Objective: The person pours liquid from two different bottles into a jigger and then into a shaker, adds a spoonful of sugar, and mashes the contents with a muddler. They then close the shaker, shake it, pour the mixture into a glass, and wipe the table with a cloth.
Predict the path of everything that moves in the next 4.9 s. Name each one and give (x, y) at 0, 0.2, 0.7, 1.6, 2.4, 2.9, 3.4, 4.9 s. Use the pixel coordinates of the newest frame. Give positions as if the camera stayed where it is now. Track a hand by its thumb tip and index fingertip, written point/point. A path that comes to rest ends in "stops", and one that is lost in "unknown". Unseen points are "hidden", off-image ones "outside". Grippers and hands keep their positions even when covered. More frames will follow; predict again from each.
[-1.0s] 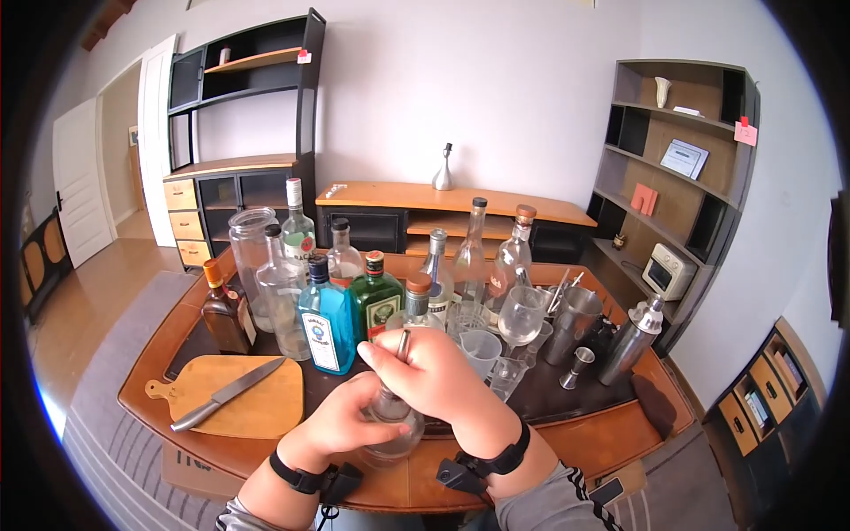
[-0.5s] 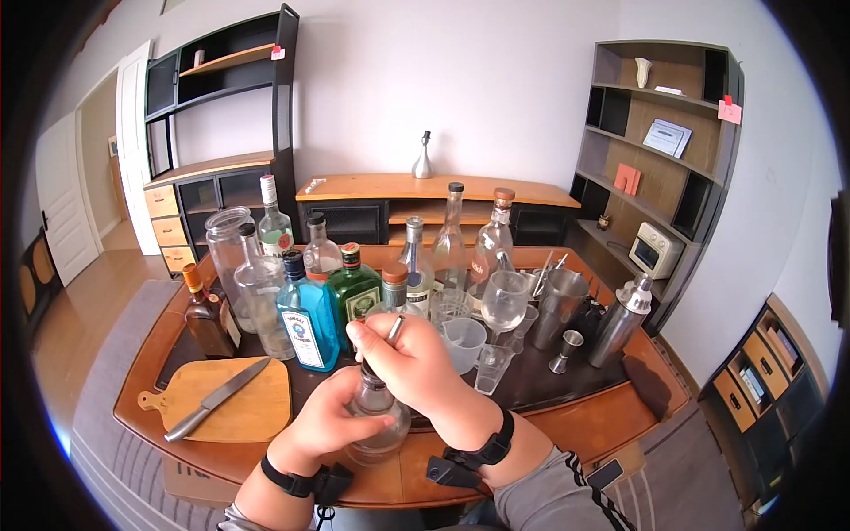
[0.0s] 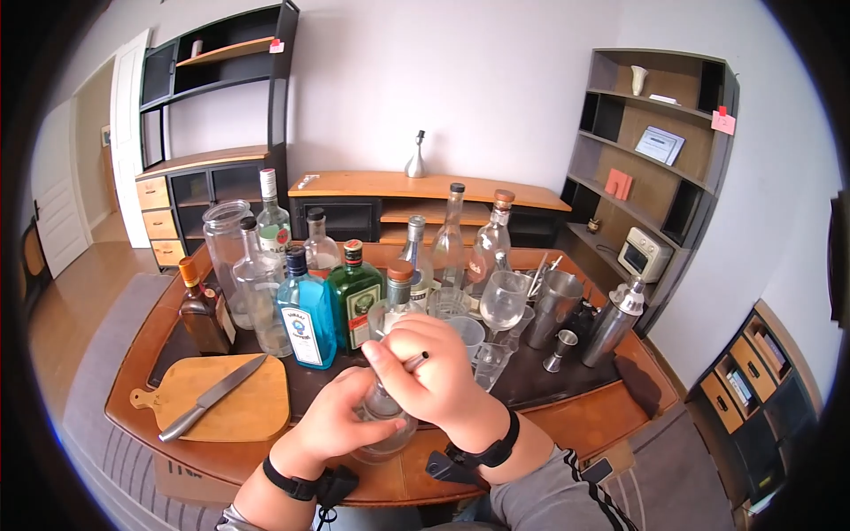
clear glass bottle with red-brown label: (381, 422) (384, 419) (383, 421) (378, 411) (382, 395) (378, 395) (381, 394) (386, 391)
metal pour spout: (409, 365) (409, 331) (393, 359) (511, 361) (656, 291) (603, 299) (596, 304) (589, 315)
left hand: (399, 424)/(389, 393) (402, 423)/(390, 390) (401, 427)/(398, 387) (386, 409)/(384, 376) (381, 408)/(378, 371) (380, 418)/(369, 377) (383, 418)/(370, 375) (390, 408)/(367, 374)
right hand: (367, 339)/(396, 367) (370, 324)/(381, 359) (361, 374)/(388, 362) (487, 370)/(502, 357) (651, 286)/(652, 279) (627, 291)/(616, 290) (600, 305)/(599, 301) (606, 305)/(599, 311)

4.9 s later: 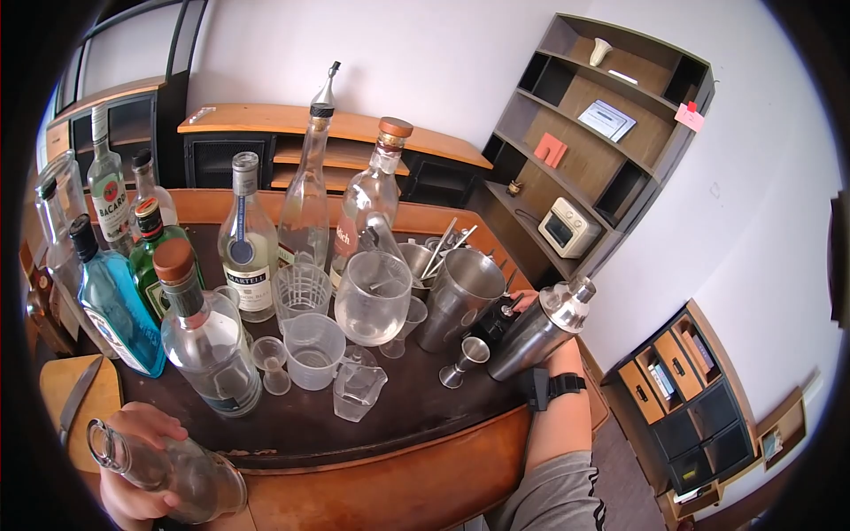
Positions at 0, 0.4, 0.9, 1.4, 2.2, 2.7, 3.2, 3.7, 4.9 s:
clear glass bottle with red-brown label: (177, 473) (177, 473) (178, 487) (171, 490) hidden (63, 386) (102, 400) (119, 409) (140, 396)
dark brown cloth: hidden hidden (588, 432) outside (168, 507) (147, 457) outside (553, 462) (550, 430)
left hand: (182, 507)/(152, 439) (178, 503)/(153, 435) (177, 500)/(160, 443) (174, 483)/(157, 444) unknown
right hand: (532, 301)/(522, 307) (582, 295)/(578, 289) (570, 409)/(567, 387) (466, 498)/(471, 456) (229, 530)/(202, 479) (188, 489)/(171, 435) (405, 529)/(388, 500) (548, 433)/(549, 411) (552, 403)/(554, 387)

